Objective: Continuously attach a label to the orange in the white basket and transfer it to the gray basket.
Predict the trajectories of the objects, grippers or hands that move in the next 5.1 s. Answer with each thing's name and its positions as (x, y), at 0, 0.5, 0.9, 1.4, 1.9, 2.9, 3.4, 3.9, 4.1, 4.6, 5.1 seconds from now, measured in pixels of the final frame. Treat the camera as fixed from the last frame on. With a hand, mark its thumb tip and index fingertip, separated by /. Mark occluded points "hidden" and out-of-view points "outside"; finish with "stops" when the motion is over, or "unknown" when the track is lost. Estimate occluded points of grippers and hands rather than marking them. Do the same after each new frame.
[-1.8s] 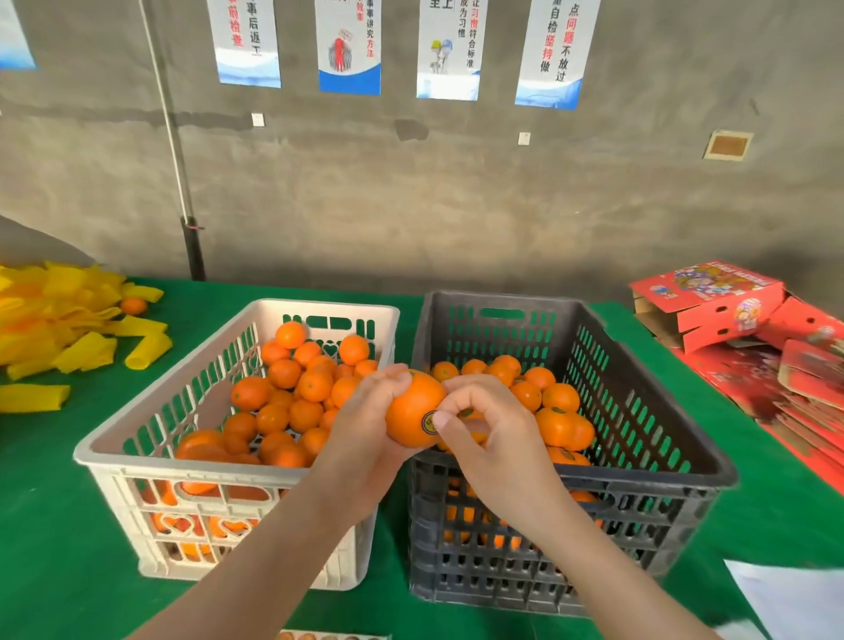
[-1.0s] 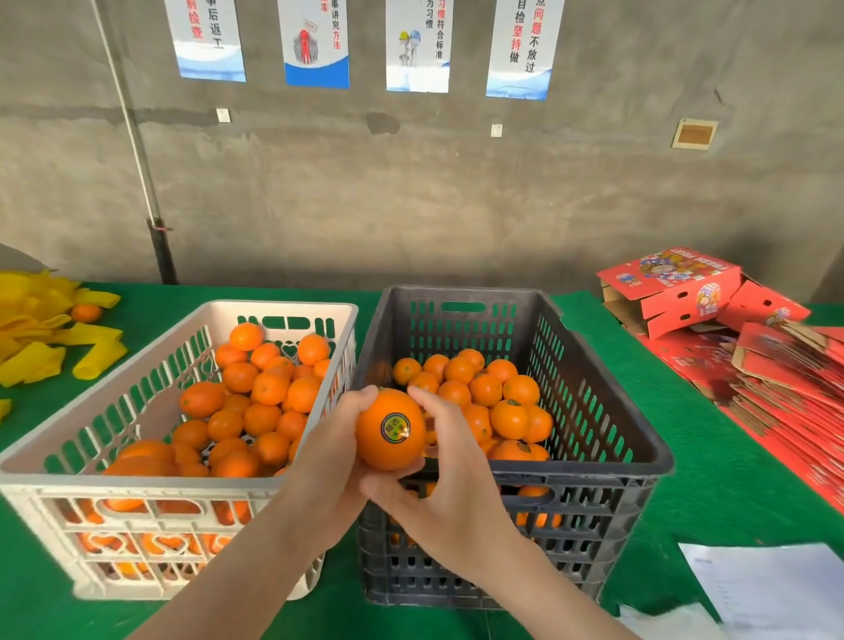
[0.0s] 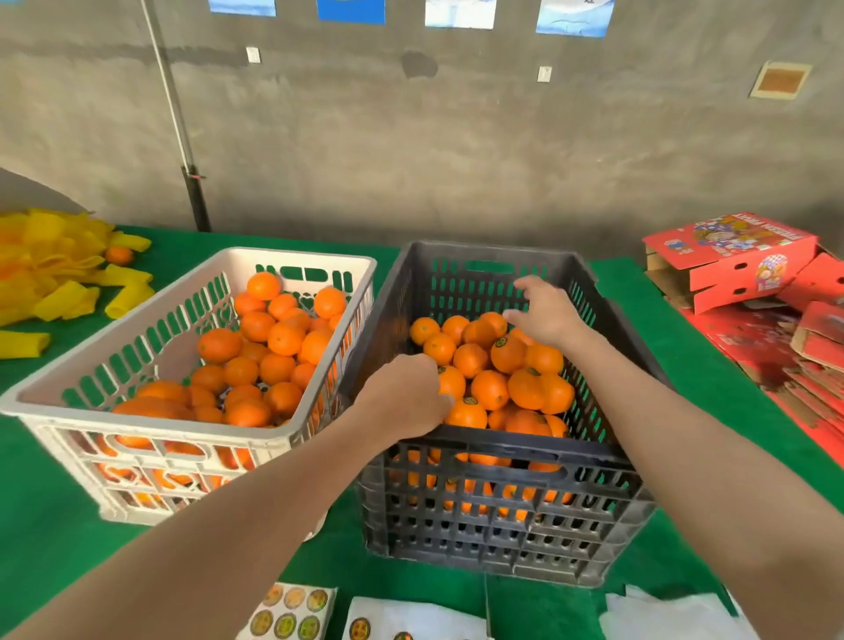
orange: hidden hidden hidden hidden hidden (200, 409) (217, 371) (232, 335) (223, 317) (193, 338) (270, 358)
white sheet of round holographic labels: (411, 623) (411, 623) outside outside outside hidden hidden hidden hidden hidden hidden
round holographic label: hidden outside outside outside (457, 624) (230, 317) (265, 310) (257, 287) (253, 276) (239, 234) (287, 366)
left hand: (450, 390)/(430, 386) (452, 373)/(431, 396) (439, 503)/(445, 468) (431, 630)/(436, 611) (445, 628)/(455, 593) (113, 334)/(132, 315) unknown
right hand: (504, 312)/(518, 282) (450, 600)/(476, 615) (462, 625)/(476, 638) (458, 620)/(455, 607) (463, 629)/outside (263, 356)/(235, 309) (278, 365)/(265, 304) (284, 325)/(279, 261) (236, 353)/(248, 248) (238, 357)/(246, 232) (300, 353)/(294, 360)

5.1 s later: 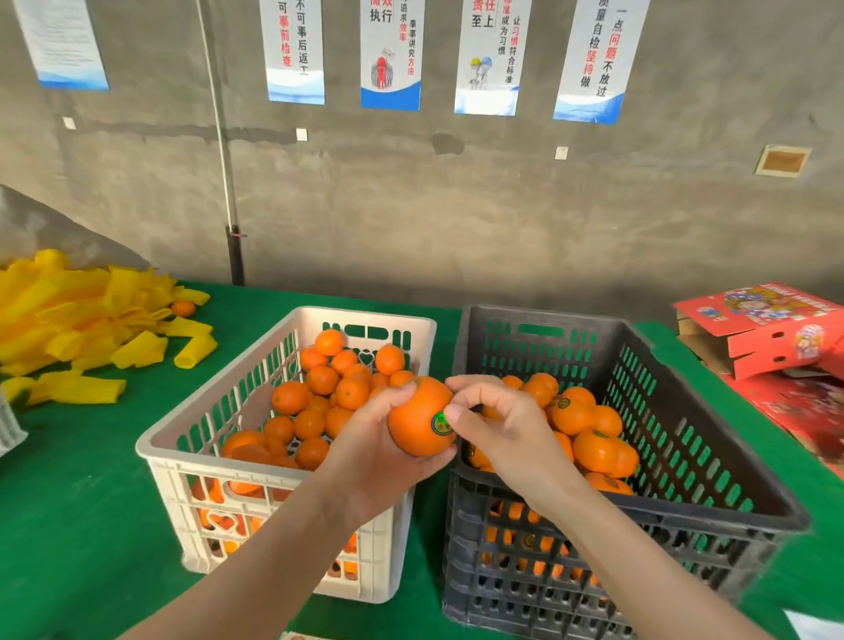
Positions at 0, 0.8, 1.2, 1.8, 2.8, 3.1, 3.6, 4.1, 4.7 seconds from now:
orange: (423, 416) (496, 405) (602, 468) hidden hidden hidden hidden (597, 488) (597, 488)
round holographic label: (442, 424) (507, 403) (597, 449) hidden hidden hidden hidden hidden hidden
round holographic label: hidden hidden hidden outside outside outside outside (465, 416) (331, 368)
left hand: (421, 385)/(443, 382) (471, 365)/(504, 380) (533, 432)/(527, 414) (528, 422)/(518, 419) outside outside outside (395, 471)/(399, 475) (279, 447)/(259, 449)
right hand: (440, 411)/(442, 418) (470, 439)/(491, 359) (617, 493)/(579, 441) (577, 401)/(572, 395) outside outside outside (462, 428)/(459, 407) (355, 432)/(340, 368)

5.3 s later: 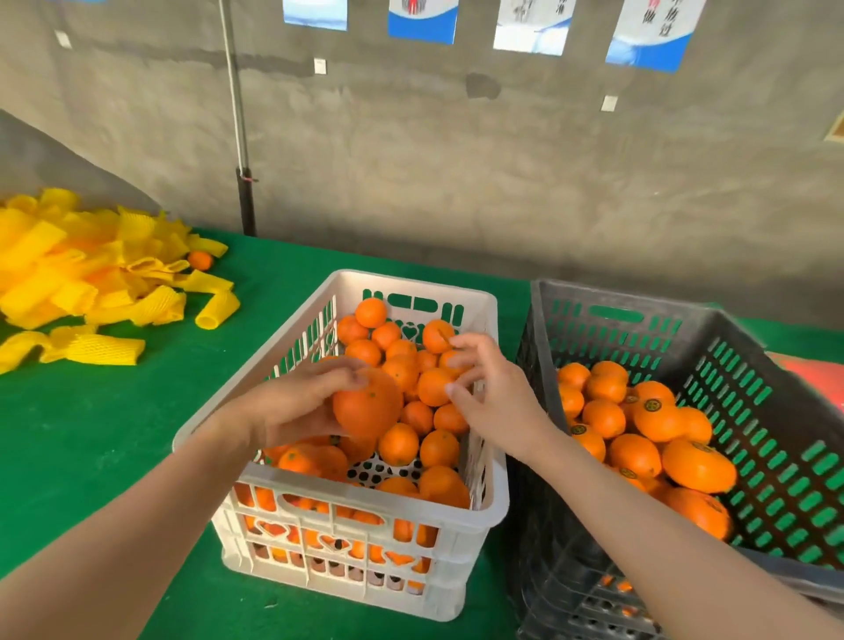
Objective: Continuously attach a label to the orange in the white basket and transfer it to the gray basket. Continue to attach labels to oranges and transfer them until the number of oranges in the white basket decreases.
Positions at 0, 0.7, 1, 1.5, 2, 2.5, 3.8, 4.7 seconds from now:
orange: (367, 402) (529, 420) (563, 438) (572, 443) (581, 458) (635, 466) (708, 516) hidden
round holographic label: (489, 386) (668, 438) (740, 411) (780, 474) (755, 533) (828, 543) hidden hidden
left hand: (375, 381)/(381, 373) (559, 396)/(560, 404) (541, 385)/(621, 482) (610, 414)/(595, 417) (631, 424)/(627, 441) (686, 434)/(671, 437) (694, 478)/(683, 495) (388, 322)/(365, 286)
right hand: (443, 381)/(444, 339) (628, 412)/(614, 426) (613, 500)/(661, 407) (722, 467)/(678, 435) (660, 469)/(682, 495) (674, 542)/(699, 412) (725, 478)/(711, 463) (427, 338)/(453, 307)

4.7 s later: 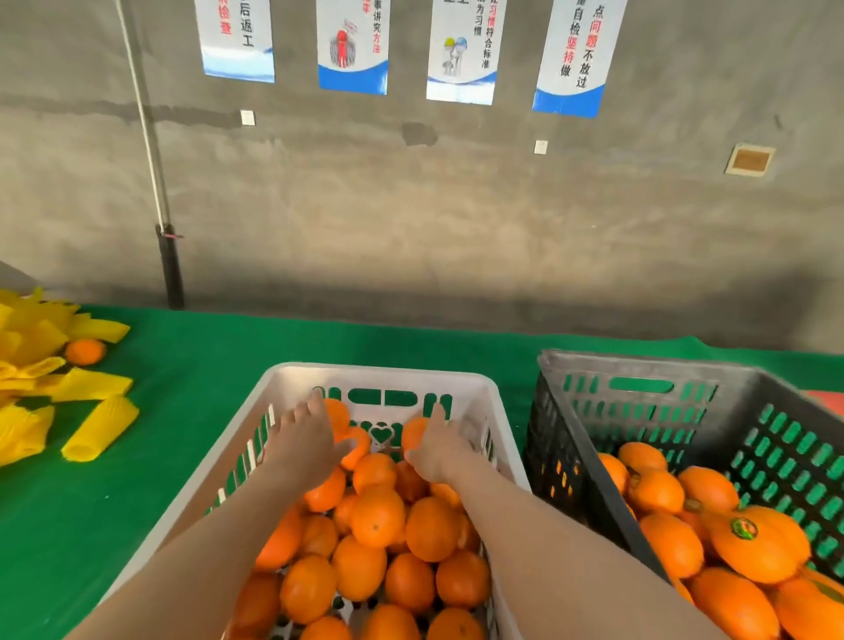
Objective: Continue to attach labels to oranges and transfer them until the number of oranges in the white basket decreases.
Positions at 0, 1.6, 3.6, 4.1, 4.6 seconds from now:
left hand: (354, 436)/(316, 386) (314, 569)/(284, 578) (343, 591)/(329, 581) unknown
right hand: (411, 451)/(440, 399) (388, 576)/(390, 589) (367, 609)/(329, 561) outside outside

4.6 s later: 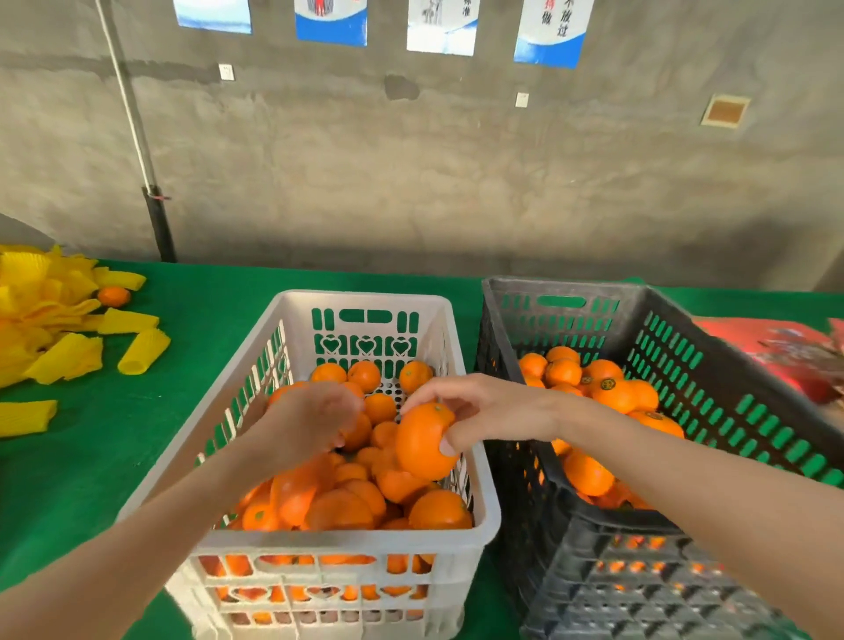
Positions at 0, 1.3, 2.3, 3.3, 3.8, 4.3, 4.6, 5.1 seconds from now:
orange: (427, 439) outside outside outside outside (626, 535) (674, 508) (705, 520)
round holographic label: hidden hidden hidden outside outside (753, 570) (723, 497) (798, 538)
round holographic label: hidden hidden hidden hidden outside (738, 606) (725, 535) hidden
left hand: (366, 414)/(369, 428) outside outside outside outside/(576, 639) (637, 506)/(624, 497) (700, 477)/(670, 468) (740, 478)/(699, 459)
right hand: (435, 448)/(394, 413) outside outside outside outside (750, 557)/(778, 579) (722, 481)/(744, 509) (767, 521)/(843, 560)

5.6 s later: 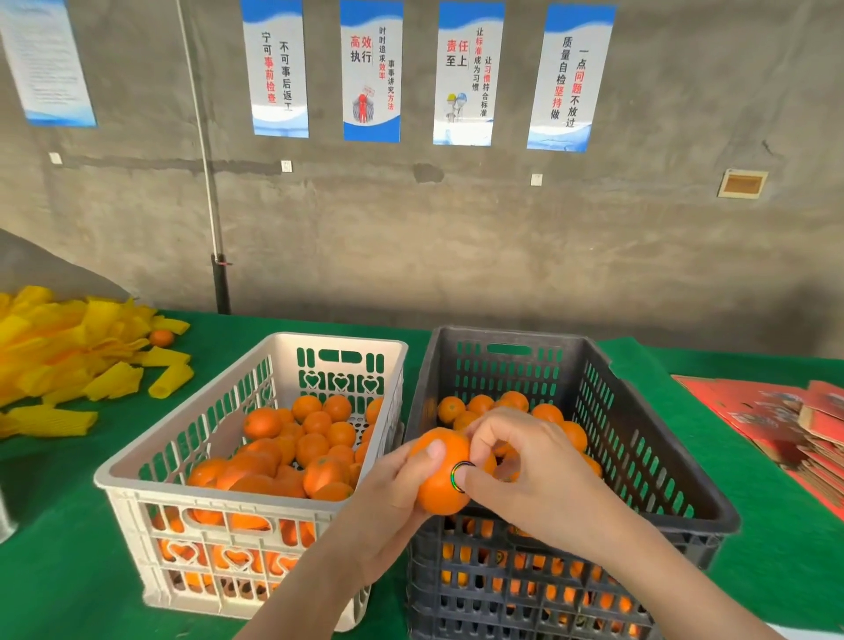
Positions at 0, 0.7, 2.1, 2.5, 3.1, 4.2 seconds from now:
orange: (443, 471) (496, 425) hidden hidden hidden hidden
orange: hidden hidden hidden (311, 469) (322, 462) (442, 422)
round holographic label: (463, 476) (516, 428) hidden hidden hidden hidden
round holographic label: hidden hidden hidden (356, 409) (340, 414) (468, 427)
left hand: (446, 442)/(471, 440) (460, 396)/(463, 391) (429, 415)/(427, 396) (314, 415)/(324, 390) (331, 461)/(335, 434) (449, 410)/(456, 393)
right hand: (451, 471)/(471, 466) (471, 456)/(487, 385) (431, 418)/(426, 414) (359, 404)/(351, 410) (341, 409)/(334, 413) (469, 420)/(466, 433)

